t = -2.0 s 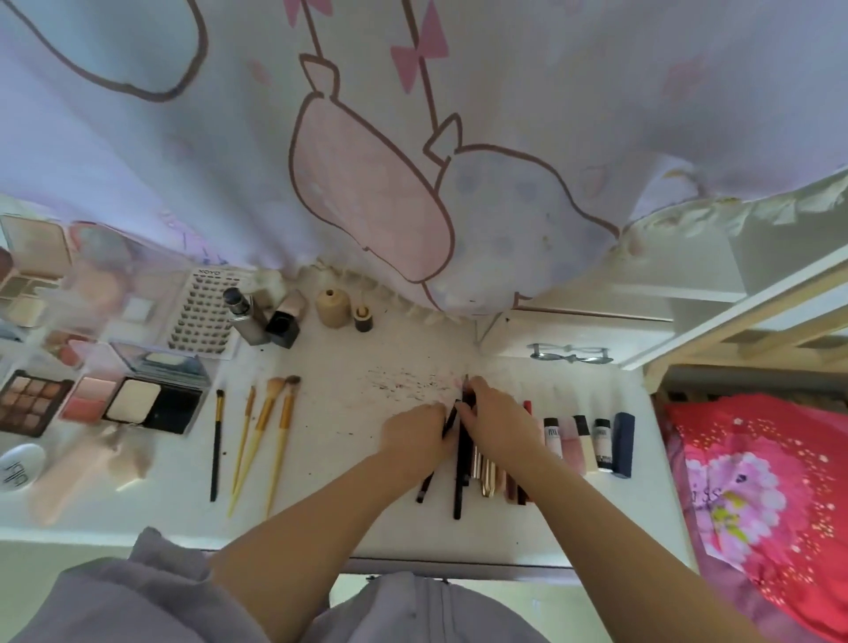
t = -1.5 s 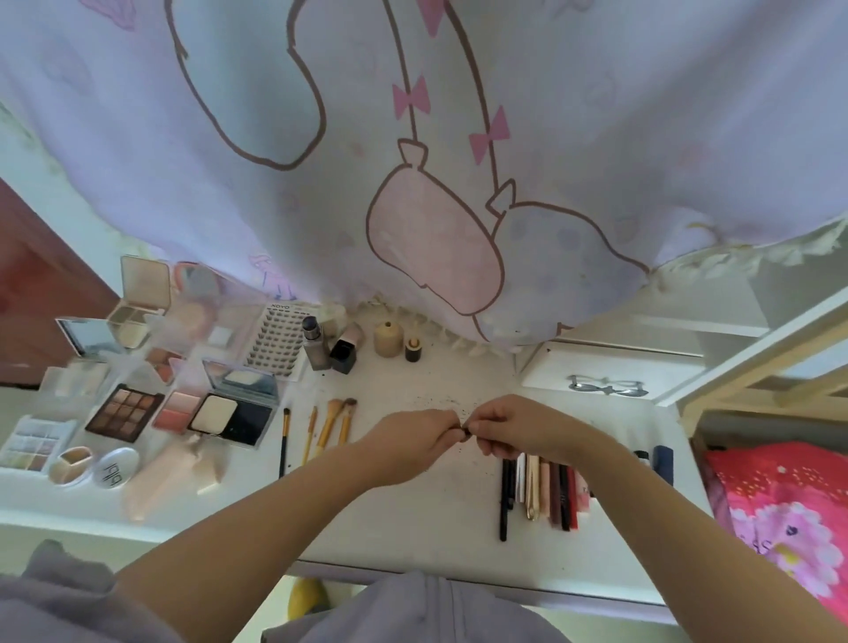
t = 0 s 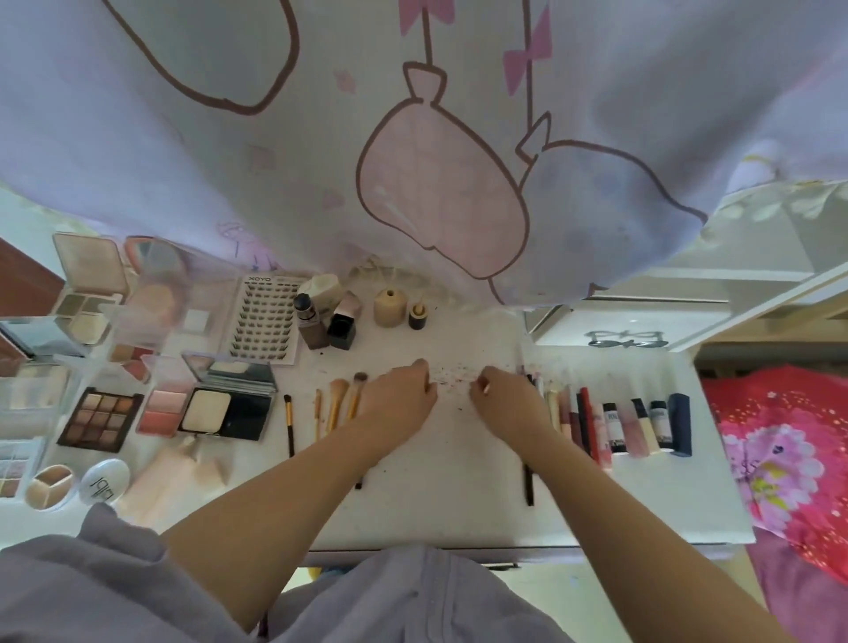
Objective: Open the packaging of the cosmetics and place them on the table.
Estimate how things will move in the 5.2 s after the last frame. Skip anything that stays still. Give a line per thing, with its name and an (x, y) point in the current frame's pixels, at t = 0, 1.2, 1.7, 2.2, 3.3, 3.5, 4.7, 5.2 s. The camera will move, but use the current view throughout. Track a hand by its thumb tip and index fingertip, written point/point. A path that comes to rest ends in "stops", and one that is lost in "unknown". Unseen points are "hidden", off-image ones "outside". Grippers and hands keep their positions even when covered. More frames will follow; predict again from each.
long black makeup pencil: (529, 483) (394, 492) (396, 432) (381, 440) (388, 483) stops
black eyebrow pen: (528, 435) (528, 435) (528, 435) (528, 435) (514, 396) (496, 398) (413, 432) (400, 440)
small clear pencil cap: hidden hidden (434, 423) hidden (401, 434) stops
black eyebrow pen cap: hidden hidden hidden hidden hidden hidden (426, 430) (412, 443)
left hand: (431, 376)/(418, 382) (464, 374)/(463, 409) (401, 370)/(406, 380) (394, 375)/(384, 388) (510, 412)/(503, 417) (496, 406)/(490, 409) (419, 395)/(401, 411) (527, 403)/(514, 406)
right hand: (474, 378)/(481, 389) (463, 368)/(467, 383) (436, 418)/(433, 418) (403, 420)/(414, 432) (514, 374)/(527, 400) (499, 389)/(501, 409) (421, 431)/(438, 441) (557, 383)/(551, 386)

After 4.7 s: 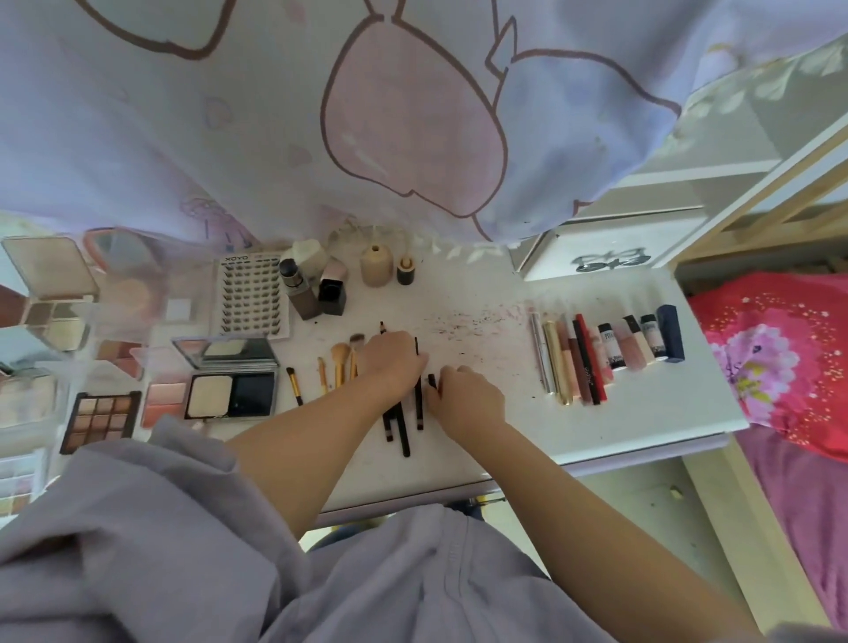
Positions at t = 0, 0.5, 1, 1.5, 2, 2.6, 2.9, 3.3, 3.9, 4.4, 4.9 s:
silver mascara tube: (541, 353) (541, 353) (525, 323) (501, 322) (493, 331) (497, 336) (499, 335) (479, 340) (449, 388) (441, 385) (433, 383)
silver mascara wand: hidden hidden hidden hidden hidden hidden hidden (537, 330) (465, 370) (461, 381) (457, 391)
left hand: (421, 346)/(406, 364) (526, 337)/(514, 342) (518, 330)/(504, 327) (499, 317)/(492, 322) (490, 327)/(485, 326) (495, 333)/(489, 333) (497, 331)/(490, 334) (473, 337)/(468, 343) (448, 358)/(425, 368) (472, 337)/(454, 334) (557, 347)/(539, 361)
right hand: (428, 380)/(446, 388) (552, 313)/(546, 318) (508, 297)/(533, 321) (513, 291)/(524, 321) (511, 298)/(508, 334) (515, 307)/(515, 339) (519, 306)/(511, 338) (558, 326)/(550, 339) (466, 384)/(473, 390) (492, 341)/(502, 353) (554, 309)/(560, 323)

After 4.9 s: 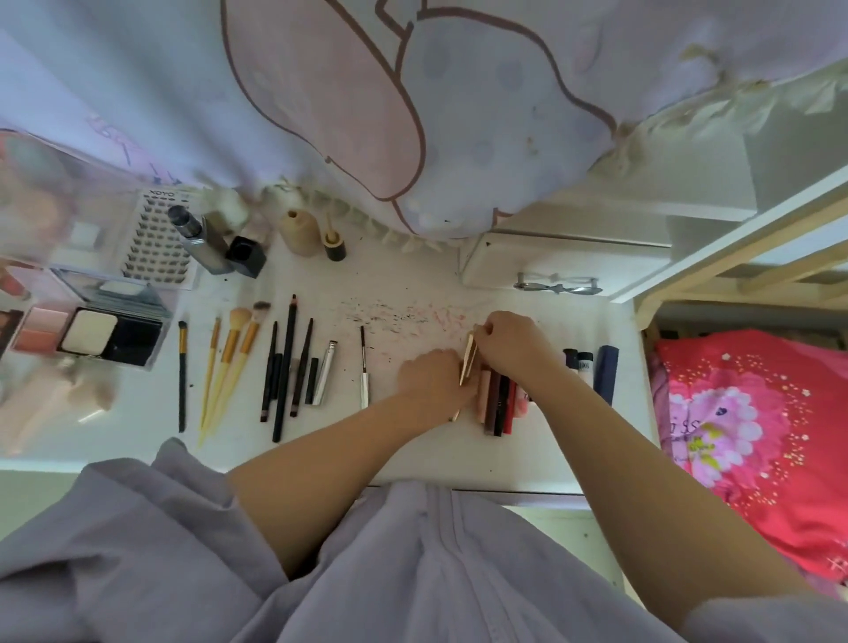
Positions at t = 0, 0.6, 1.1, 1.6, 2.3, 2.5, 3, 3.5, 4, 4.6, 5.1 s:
gold mascara tube: (468, 363) (431, 345) (372, 379) (317, 413) (200, 505) (214, 513) (255, 407) (368, 377) (344, 348) (364, 351) (349, 369)
gold mascara wand: hidden hidden hidden hidden hidden hidden hidden hidden (482, 347) (386, 364) (384, 370)
left hand: (475, 365)/(454, 375) (433, 344)/(416, 352) (382, 375)/(370, 373) (336, 405)/(325, 396) (229, 487)/(229, 465) (236, 495)/(236, 474) (277, 400)/(280, 383) (383, 369)/(373, 362) (361, 345)/(361, 354) (370, 345)/(349, 341) (479, 366)/(472, 354)
right hand: (481, 324)/(487, 340) (437, 314)/(444, 339) (398, 357)/(398, 385) (344, 385)/(349, 418) (239, 461)/(251, 483) (247, 447)/(260, 500) (298, 375)/(305, 399) (397, 354)/(402, 381) (479, 370)/(469, 375) (371, 370)/(389, 381) (507, 339)/(503, 356)

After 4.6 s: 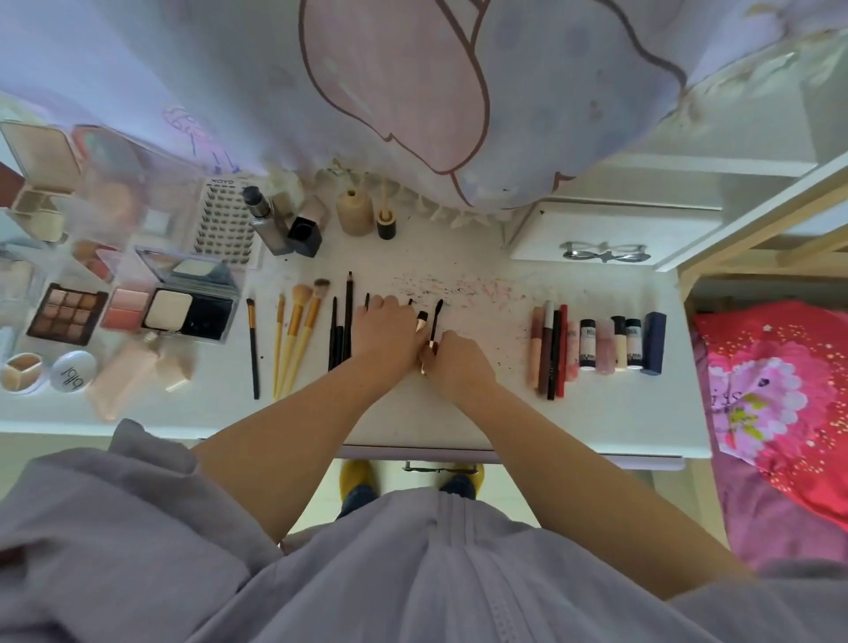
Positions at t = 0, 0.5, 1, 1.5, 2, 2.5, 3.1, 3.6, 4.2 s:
gold mascara tube: (420, 322) (393, 343) stops
nude pink lip gloss tube: (535, 349) (535, 349) (535, 319) (504, 327) (493, 341) (500, 332) (493, 329) (489, 328) (456, 320)
left hand: (423, 317)/(401, 315) (530, 334)/(521, 324) (529, 325)/(520, 328) (493, 328)/(477, 336) (485, 346)/(463, 354) (489, 340)/(467, 344) (484, 335)/(462, 340) (483, 337)/(459, 341) (462, 320)/(450, 333)
right hand: (425, 340)/(441, 352) (556, 307)/(552, 324) (538, 283)/(541, 324) (504, 298)/(500, 342) (505, 328)/(498, 361) (514, 321)/(503, 357) (508, 327)/(496, 344) (515, 331)/(495, 339) (521, 353)/(518, 351)

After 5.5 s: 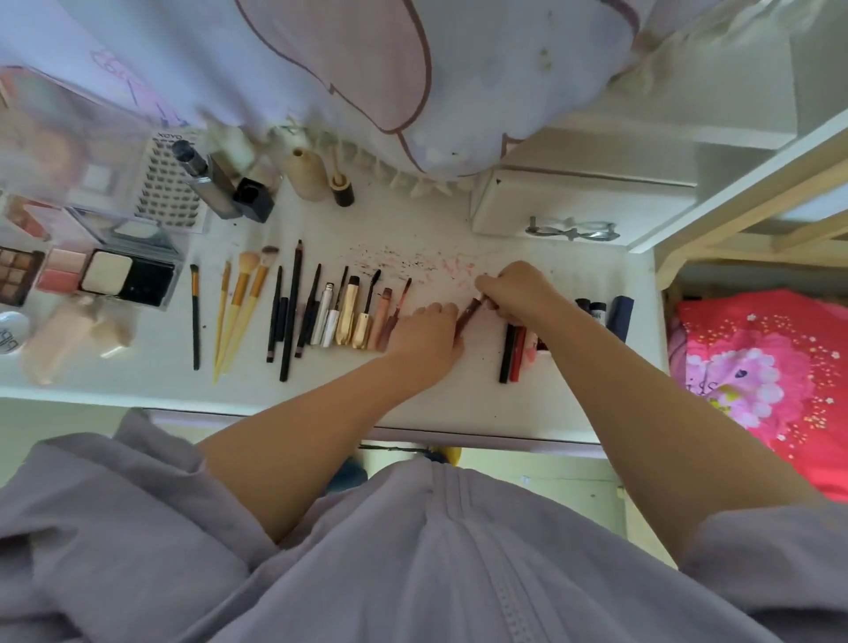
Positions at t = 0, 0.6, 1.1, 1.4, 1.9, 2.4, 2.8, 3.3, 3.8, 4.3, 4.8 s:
dark rose lip gloss tube: (469, 313) (430, 313) (395, 328) (399, 326) (404, 321) (396, 316) (396, 319) (387, 336) (354, 306) (406, 309) (407, 319)
silver-handled lip gloss wand: hidden hidden hidden hidden hidden hidden hidden hidden (486, 368) (428, 323) (425, 309)
left hand: (459, 328)/(448, 316) (438, 290)/(415, 294) (421, 292)/(395, 288) (425, 285)/(400, 283) (429, 282)/(400, 280) (424, 276)/(399, 269) (423, 277)/(399, 272) (420, 285)/(398, 277) (369, 296)/(376, 289) (421, 303)/(399, 299) (474, 294)/(460, 284)
right hand: (481, 287)/(490, 300) (467, 262)/(465, 306) (452, 270)/(454, 305) (467, 260)/(463, 306) (473, 245)/(467, 303) (465, 251)/(458, 296) (474, 250)/(465, 305) (464, 269)/(450, 306) (512, 333)/(513, 333) (435, 336)/(445, 342) (501, 292)/(503, 305)

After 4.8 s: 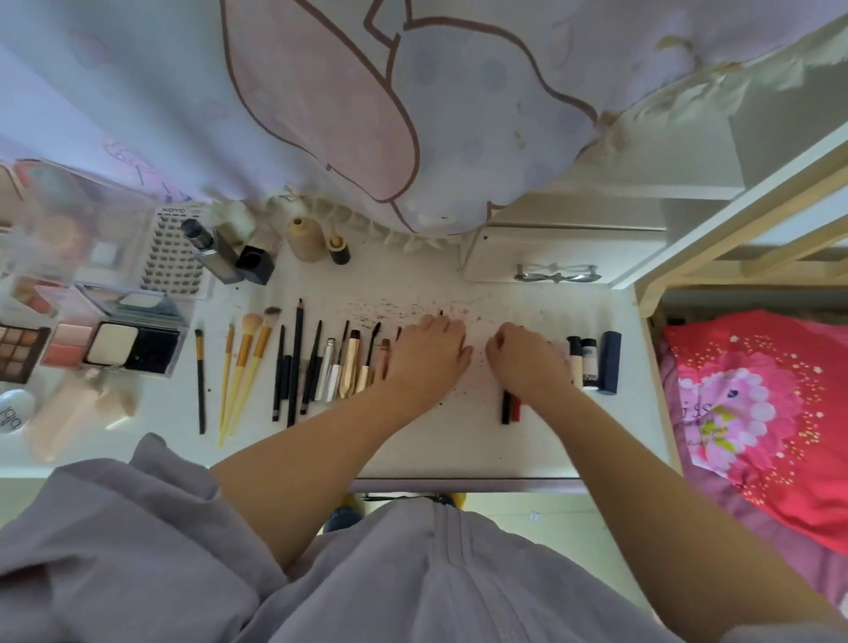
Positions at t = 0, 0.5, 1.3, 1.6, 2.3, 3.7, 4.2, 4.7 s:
silver-handled lip gloss wand: (431, 360) (429, 343) stops
thick black eyeliner pen: (506, 404) (504, 344) (459, 371) (426, 355) (429, 400) stops
red eyeliner pen: (515, 410) (515, 410) (515, 410) (515, 410) (515, 410) (471, 367) (445, 384) (441, 392)
thick black eyeliner cap: hidden hidden hidden (519, 353) (446, 369) hidden hidden hidden
red eyeliner cap: hidden hidden hidden hidden hidden hidden (527, 374) (468, 375)
left hand: (470, 339)/(456, 330) (496, 353)/(484, 352) (455, 361)/(447, 369) (425, 358)/(425, 372) (441, 331)/(414, 346) (468, 375)/(462, 388) (465, 355)/(466, 362) (457, 340)/(437, 357)
right hand: (495, 335)/(499, 347) (497, 317)/(512, 346) (460, 358)/(460, 388) (524, 365)/(514, 366) (463, 340)/(475, 358) (469, 367)/(465, 395) (526, 373)/(523, 388) (462, 367)/(470, 386)

